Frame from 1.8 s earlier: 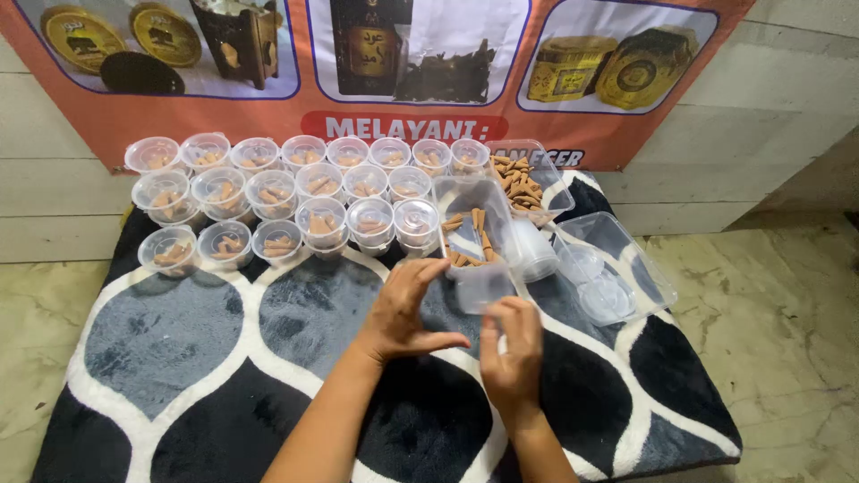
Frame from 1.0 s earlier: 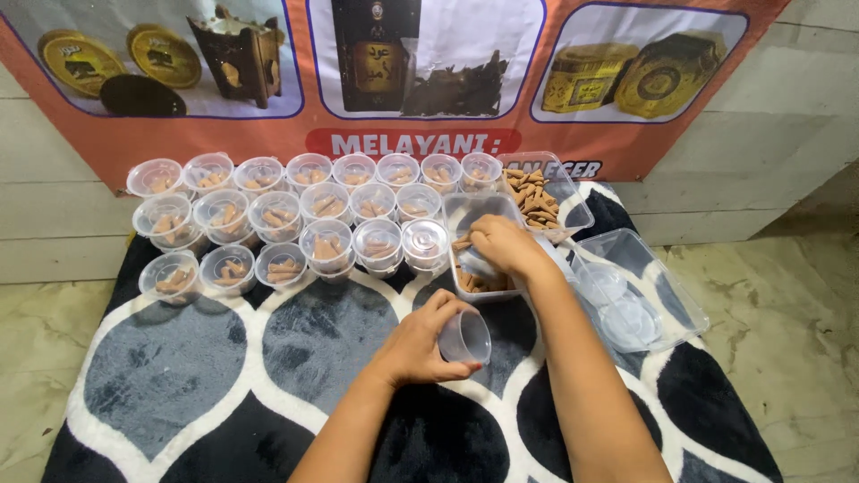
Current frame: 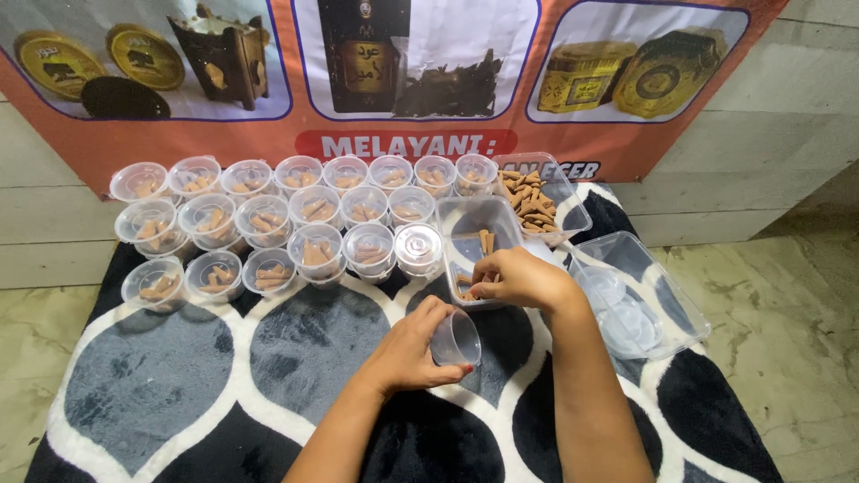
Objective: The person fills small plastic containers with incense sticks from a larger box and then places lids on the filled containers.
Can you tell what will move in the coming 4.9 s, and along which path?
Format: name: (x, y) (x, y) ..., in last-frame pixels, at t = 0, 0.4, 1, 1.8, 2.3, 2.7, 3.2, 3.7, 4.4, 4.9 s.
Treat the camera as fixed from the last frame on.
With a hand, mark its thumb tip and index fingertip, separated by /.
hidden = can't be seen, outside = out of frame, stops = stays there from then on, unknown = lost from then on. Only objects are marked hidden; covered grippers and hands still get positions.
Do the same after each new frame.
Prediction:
small clear plastic cup: (455, 341) (448, 331) (437, 324) stops
brown incense cone: hidden (478, 286) (436, 315) (438, 325) (439, 325) (444, 329) stops
brown incense cone: hidden hidden hidden hidden (475, 273) (433, 319) stops
brown incense cone: hidden hidden hidden hidden hidden hidden hidden hidden (463, 287) (434, 334)
left hand: (470, 376)/(464, 318) (465, 362)/(459, 305) (448, 356)/(443, 305) stops
right hand: (477, 293)/(478, 296) (484, 283)/(482, 284) (448, 320)/(445, 318) (465, 291)/(496, 307) (472, 247)/(477, 292) (418, 308)/(459, 335) (454, 255)/(466, 305) (494, 272)/(496, 277) (486, 294)/(480, 314) (454, 322)/(451, 336)

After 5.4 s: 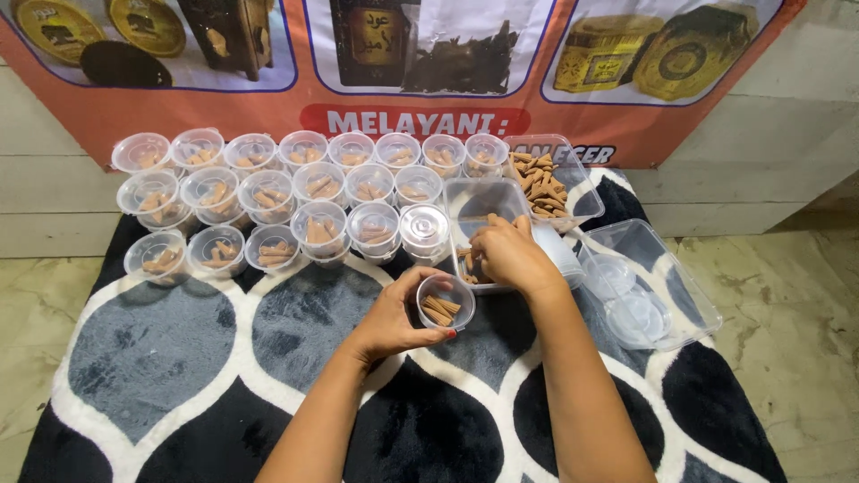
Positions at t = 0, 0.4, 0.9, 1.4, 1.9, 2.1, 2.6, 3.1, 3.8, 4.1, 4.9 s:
small clear plastic cup: (444, 305) (445, 305) (443, 305) (441, 303) (443, 304) (443, 304) (442, 304) (440, 304) (442, 305) (430, 289) (423, 286)
round clear plastic lid: hidden hidden hidden hidden hidden hidden hidden hidden (625, 263) (551, 221) (426, 277)
brown incense cone: hidden (467, 246) (449, 285) (436, 307) (438, 308) (437, 308) (435, 309) hidden hidden hidden hidden
brown incense cone: hidden hidden hidden hidden (470, 264) (469, 266) (458, 273) (439, 304) (441, 306) hidden hidden
left hand: (455, 337)/(449, 280) (455, 336)/(450, 278) (455, 339)/(451, 283) (455, 339)/(451, 282) (455, 339)/(450, 282) (455, 339)/(451, 282) (453, 340)/(449, 283) (452, 338)/(448, 280) (455, 338)/(451, 280) (451, 319)/(427, 262) (449, 306)/(415, 260)
right hand: (482, 261)/(477, 268) (483, 262)/(477, 265) (478, 289)/(472, 312) (471, 291)/(467, 306) (470, 273)/(467, 269) (471, 274)/(465, 272) (466, 281)/(460, 275) (610, 258)/(603, 251) (641, 256)/(638, 257) (574, 218)/(566, 212) (450, 268)/(448, 264)

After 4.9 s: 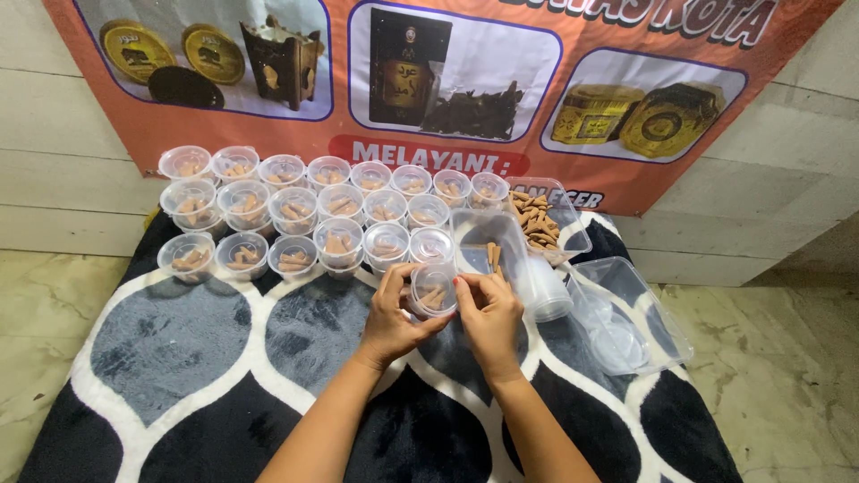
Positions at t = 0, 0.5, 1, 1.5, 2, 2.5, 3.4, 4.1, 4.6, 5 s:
small clear plastic cup: (432, 294) (432, 293) (430, 299) (419, 298) (422, 298) (413, 303) (426, 292) (441, 299) (430, 306) (426, 306)
round clear plastic lid: (435, 287) (439, 288) (431, 292) (419, 291) (422, 291) (413, 294) (426, 286) (441, 295) (430, 301) (425, 299)
left hand: (454, 314)/(427, 271) (449, 317)/(422, 269) (414, 278)/(418, 277) (405, 273)/(406, 276) (413, 272)/(413, 276) (419, 274)/(415, 275) (394, 284)/(416, 262) (416, 298)/(427, 275) (408, 300)/(426, 282) (412, 301)/(413, 288)
right hand: (457, 281)/(455, 277) (462, 280)/(459, 273) (452, 285)/(448, 277) (446, 285)/(435, 271) (441, 291)/(436, 278) (425, 299)/(423, 281) (450, 288)/(448, 285) (477, 287)/(456, 270) (460, 292)/(441, 279) (449, 312)/(434, 280)

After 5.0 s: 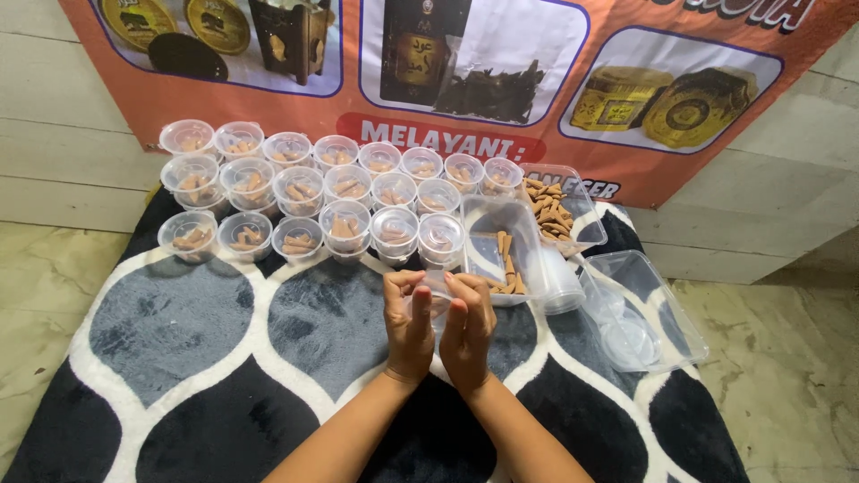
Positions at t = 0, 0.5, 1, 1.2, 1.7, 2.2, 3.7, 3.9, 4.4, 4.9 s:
small clear plastic cup: (435, 298) (426, 286) (436, 288) (435, 290) (454, 299) (444, 295) (470, 281) (471, 281) (471, 285) (463, 281)
round clear plastic lid: (435, 291) (426, 280) (436, 284) (435, 286) (454, 290) (444, 290) (469, 266) (472, 266) (471, 271) (463, 267)
left hand: (420, 292)/(421, 278) (435, 276)/(427, 270) (405, 289)/(419, 274) (407, 286)/(419, 278) (434, 297)/(444, 278) (428, 265)/(435, 281) (469, 308)/(449, 251) (469, 303)/(454, 256) (468, 306)/(458, 263) (457, 299)/(445, 254)
right hand: (460, 306)/(445, 272) (442, 285)/(433, 252) (463, 283)/(450, 258) (462, 284)/(449, 260) (479, 287)/(462, 271) (472, 272)/(461, 263) (461, 305)/(480, 259) (465, 302)/(483, 258) (466, 297)/(469, 263) (462, 305)/(467, 261)

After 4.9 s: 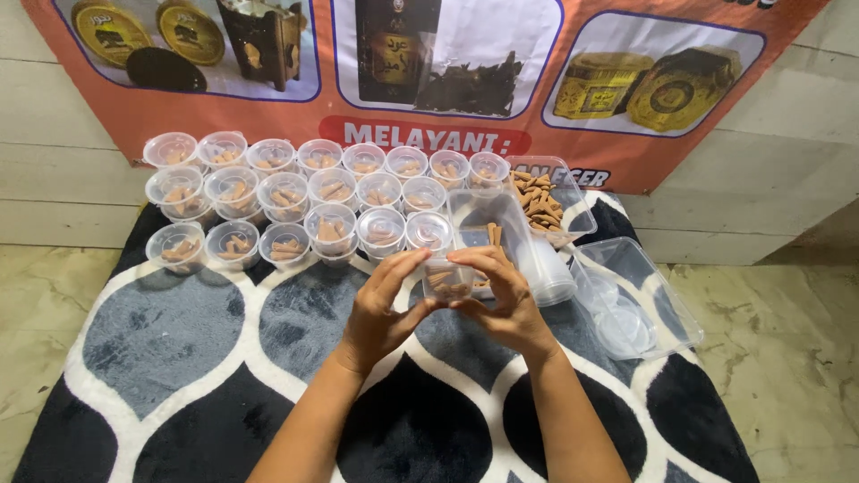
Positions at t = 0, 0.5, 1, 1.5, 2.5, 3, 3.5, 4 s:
small clear plastic cup: (447, 279) (445, 276) (412, 276) (424, 284) (421, 287) (424, 286) (426, 278) (430, 279)
round clear plastic lid: (447, 266) (444, 258) (412, 271) (424, 278) (421, 282) (424, 280) (428, 274) (430, 275)
left hand: (442, 297)/(427, 254) (439, 293)/(426, 251) (398, 262)/(409, 244) (405, 275)/(416, 253) (408, 277)/(397, 250) (403, 278)/(408, 262) (413, 280)/(406, 261) (425, 287)/(407, 258)
right hand: (447, 303)/(450, 259) (445, 305)/(454, 261) (422, 296)/(408, 297) (417, 285)/(432, 254) (427, 283)/(432, 260) (431, 279)/(437, 256) (450, 270)/(452, 270) (457, 263)/(453, 267)

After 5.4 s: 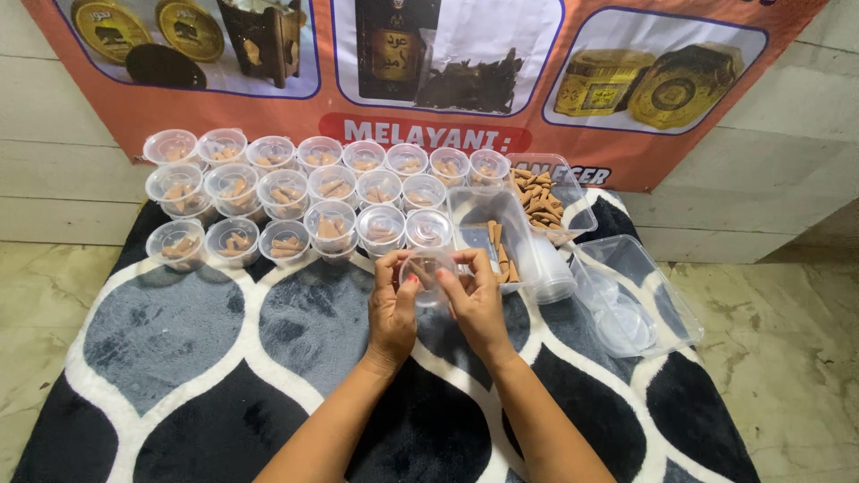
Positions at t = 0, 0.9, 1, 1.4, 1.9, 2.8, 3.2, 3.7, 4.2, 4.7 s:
small clear plastic cup: (428, 276) (431, 276) (431, 277) (433, 275) (427, 282) (272, 245) (274, 238) stops
round clear plastic lid: (428, 270) (432, 272) (431, 273) (433, 271) (427, 277) (269, 239) (272, 229) stops
left hand: (413, 278)/(412, 256) (435, 293)/(408, 256) (428, 286)/(410, 256) (431, 289)/(406, 251) (406, 271)/(416, 252) (300, 247)/(228, 235) (302, 251)/(230, 240) (297, 264)/(246, 251) (301, 269)/(246, 247) (201, 271)/(139, 235)
right hand: (439, 270)/(448, 263) (442, 262)/(441, 264) (456, 260)/(450, 267) (438, 268)/(444, 264) (425, 279)/(437, 259) (465, 258)/(455, 260) (457, 260)/(451, 264) (452, 267)/(449, 270) (512, 247)/(511, 245) (543, 247)/(539, 241)

